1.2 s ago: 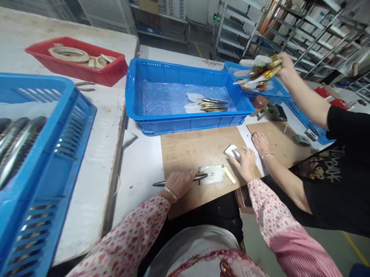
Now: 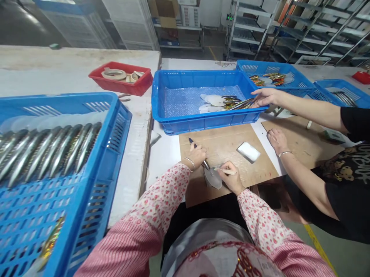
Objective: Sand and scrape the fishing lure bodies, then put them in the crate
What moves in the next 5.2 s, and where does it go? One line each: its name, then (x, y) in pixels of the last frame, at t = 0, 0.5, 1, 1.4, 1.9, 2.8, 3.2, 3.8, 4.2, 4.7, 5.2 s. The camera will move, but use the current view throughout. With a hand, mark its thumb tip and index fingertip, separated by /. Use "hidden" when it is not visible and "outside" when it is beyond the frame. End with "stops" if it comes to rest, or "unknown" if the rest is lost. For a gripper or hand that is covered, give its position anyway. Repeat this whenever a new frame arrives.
right hand: (218, 169)/(223, 171) (216, 173)/(217, 175) (215, 172)/(218, 176) (216, 171)/(218, 175) (216, 168)/(219, 171) (216, 171)/(218, 174) (214, 171)/(217, 174) (216, 172)/(219, 176) (215, 172)/(218, 176) (214, 173)/(217, 177) (221, 165)/(223, 170)

